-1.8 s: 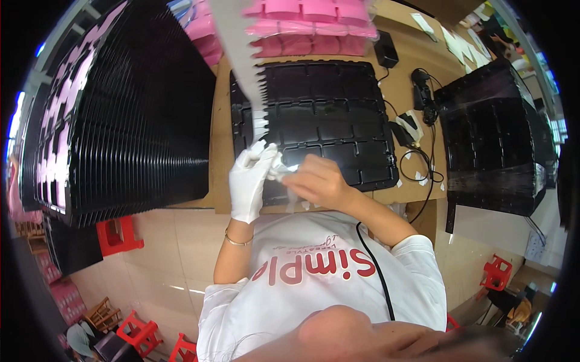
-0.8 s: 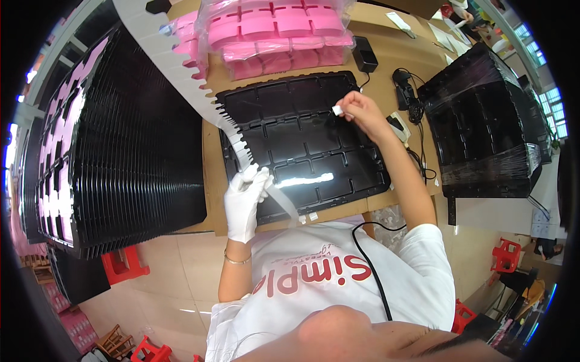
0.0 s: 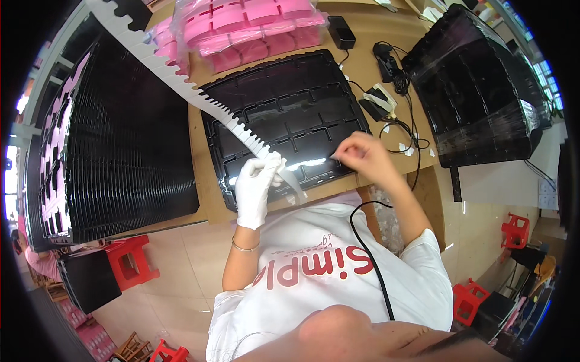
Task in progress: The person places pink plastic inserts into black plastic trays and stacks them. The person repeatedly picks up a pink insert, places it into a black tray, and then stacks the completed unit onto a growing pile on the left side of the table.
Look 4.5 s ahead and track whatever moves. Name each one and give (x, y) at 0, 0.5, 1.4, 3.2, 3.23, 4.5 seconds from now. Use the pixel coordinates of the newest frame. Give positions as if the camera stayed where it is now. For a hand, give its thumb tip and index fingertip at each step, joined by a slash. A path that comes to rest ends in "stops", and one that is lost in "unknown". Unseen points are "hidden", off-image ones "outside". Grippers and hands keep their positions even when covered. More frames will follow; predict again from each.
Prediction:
long white strip of adhesive tabs: (208, 107) (212, 97) (189, 90) stops
pink insert sheet with cross slots: hidden hidden hidden (248, 29) (249, 29) (283, 123)
small white adhesive tab: (333, 157) (354, 146) hidden hidden hidden hidden
left hand: (276, 160)/(275, 162) (278, 165)/(277, 164) (242, 202)/(235, 208) (184, 62)/(195, 61) (186, 65)/(195, 65) (219, 177)/(210, 199)
right hand: (340, 156)/(340, 153) (358, 145)/(361, 142) (423, 179)/(426, 176) (313, 33)/(310, 33) (315, 36)/(313, 36) (365, 124)/(375, 105)

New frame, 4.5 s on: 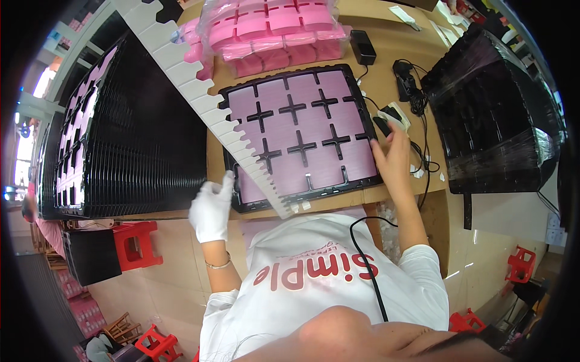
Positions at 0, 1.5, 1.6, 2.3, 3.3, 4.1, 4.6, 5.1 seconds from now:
long white strip of adhesive tabs: (210, 113) (210, 113) (210, 113) (210, 113) (210, 113) (210, 113) (224, 118) (207, 138)
black plastic tray: (297, 136) (299, 137) (299, 137) (88, 110) (62, 147) (74, 132) (74, 132) hidden
pink insert sheet with cross slots: (297, 132) (300, 134) (299, 132) (88, 106) (65, 142) (74, 130) (74, 130) hidden
left hand: (230, 176)/(219, 196) (231, 181)/(224, 180) (234, 174)/(230, 177) (49, 247)/(33, 221) (89, 162)/(79, 138) (274, 183)/(271, 175) (251, 158)/(251, 164) (250, 170)/(251, 168)
right hand: (377, 141)/(388, 123) (371, 167)/(375, 140) (372, 167)/(375, 140) (386, 182)/(390, 146) (358, 178)/(353, 149) (308, 173)/(303, 155) (276, 187)/(275, 182) (270, 193)/(270, 182)

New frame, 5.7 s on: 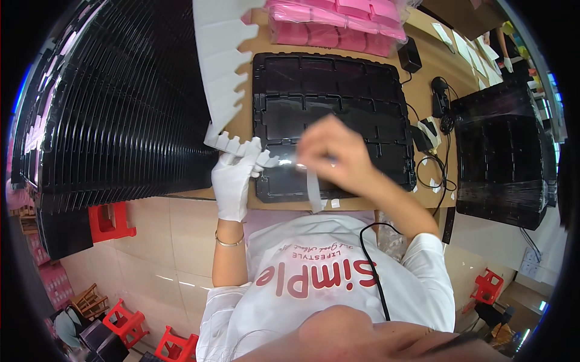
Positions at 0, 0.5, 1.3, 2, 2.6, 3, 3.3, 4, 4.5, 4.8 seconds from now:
long white strip of adhesive tabs: (220, 104) (208, 94) (200, 107) (190, 123) (210, 121) (215, 121) (211, 122) (203, 120) (247, 90) (249, 70)
small white adhesive tab: hidden hidden hidden (280, 173) (284, 182) (283, 180) (284, 181) (310, 170) hidden hidden
left hand: (255, 144)/(251, 139) (262, 146)/(255, 141) (252, 142)/(250, 141) (247, 169)/(242, 164) (256, 171)/(248, 162) (267, 175)/(262, 171) (264, 171)/(260, 168) (266, 171)/(261, 165) (289, 160)/(284, 156) (294, 164)/(287, 164)
right hand: (302, 163)/(305, 156) (277, 72)/(278, 69) (306, 133)/(298, 137) (284, 168)/(287, 163) (293, 183)/(298, 179) (289, 173)/(292, 169) (293, 180)/(297, 175) (309, 164)/(304, 164) (311, 193)/(312, 189) (380, 77)/(382, 78)

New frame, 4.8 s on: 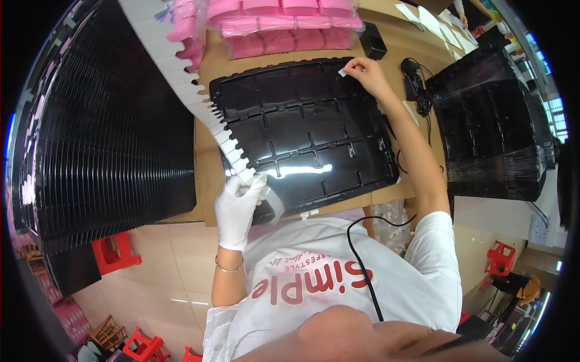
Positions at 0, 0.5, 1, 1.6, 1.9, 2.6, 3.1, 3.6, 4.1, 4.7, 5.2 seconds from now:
long white strip of adhesive tabs: (195, 100) (196, 95) (222, 110) (245, 114) (270, 108) (260, 103) (229, 87) (189, 45) stops
small white adhesive tab: (343, 72) (342, 74) (335, 168) hidden hidden hidden hidden hidden hidden hidden hidden
small white adhesive tab: hidden hidden hidden hidden (371, 162) (370, 176) hidden hidden hidden hidden hidden
left hand: (264, 177)/(259, 178) (265, 179)/(261, 181) (284, 179)/(273, 169) (286, 166)/(284, 166) (294, 173)/(290, 173) (291, 168)/(285, 162) (287, 209)/(281, 207) (231, 87)/(230, 85) (286, 42)/(281, 36) (290, 42)/(283, 36) (192, 31)/(236, 20)
right hand: (344, 71)/(347, 71) (341, 69)/(348, 71) (325, 152)/(313, 153) (325, 188)/(327, 185) (373, 160)/(377, 159) (377, 176)/(382, 174) (423, 225)/(429, 222) (389, 90)/(393, 88) (294, 16)/(289, 7) outside outside

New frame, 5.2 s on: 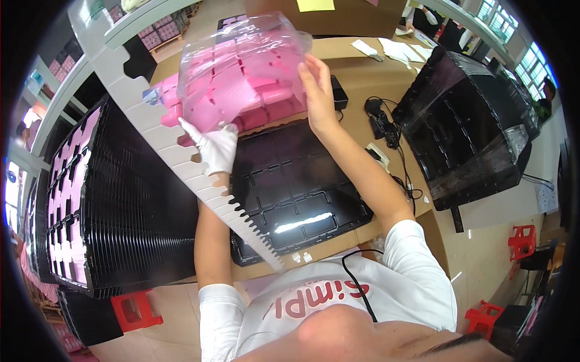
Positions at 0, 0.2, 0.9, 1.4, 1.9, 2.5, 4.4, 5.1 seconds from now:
black plastic tray: (292, 188) (292, 188) (292, 188) (292, 188) (284, 187) (287, 187) (79, 204) (57, 232)
pink insert sheet with cross slots: (237, 83) (249, 90) (282, 176) (284, 184) (284, 185) (287, 183) (78, 206) (54, 242)
left hand: (179, 125)/(213, 108) (188, 129)/(200, 117) (240, 235)/(240, 244) (240, 234)/(235, 247) (234, 236)/(216, 240) (243, 163)/(230, 152) unknown
right hand: (303, 64)/(305, 58) (303, 89)/(296, 85) (344, 195)/(352, 176) (345, 193)/(352, 177) (353, 187)/(359, 172) (311, 140)/(313, 125) (374, 221)/(369, 187) (351, 223)/(346, 198)

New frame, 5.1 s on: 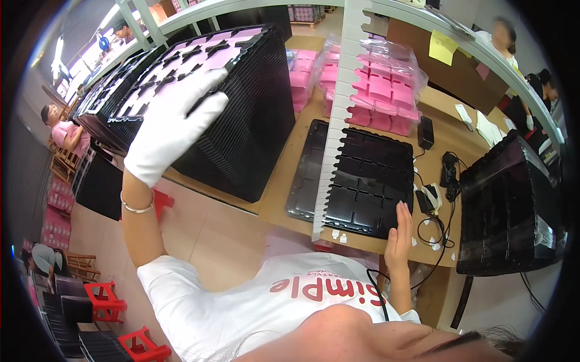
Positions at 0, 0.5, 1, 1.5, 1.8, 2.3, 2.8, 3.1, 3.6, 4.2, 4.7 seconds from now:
long white strip of adhesive tabs: (339, 118) (339, 118) (339, 118) (296, 147) (290, 137) (304, 135) (306, 136) (308, 135) (303, 139) (296, 148) (295, 148)
black plastic tray: (186, 72) (187, 70) (195, 81) (195, 81) (195, 81) (195, 81) (195, 81) (195, 81) hidden hidden hidden
pink insert sheet with cross slots: (186, 71) (187, 68) (195, 79) (195, 79) (195, 79) (195, 79) (195, 79) (195, 79) hidden hidden hidden
left hand: (202, 94)/(200, 72) (204, 97)/(206, 73) (255, 142)/(259, 122) (309, 184)/(310, 182) (296, 177)/(296, 180) (301, 182)/(302, 183) (305, 181)/(305, 184) (307, 181)/(305, 184) (304, 179)/(303, 182) (295, 184)/(294, 188) (293, 192)/(291, 197)
right hand: (394, 227)/(400, 206) (385, 226)/(389, 206) (379, 216)/(379, 201) (322, 222)/(322, 216) (322, 203)/(323, 200) (324, 135)/(327, 133) (321, 141)/(325, 140) (323, 135)/(328, 133) (321, 138)/(324, 138) (303, 208)/(307, 206) (305, 214)/(308, 211)

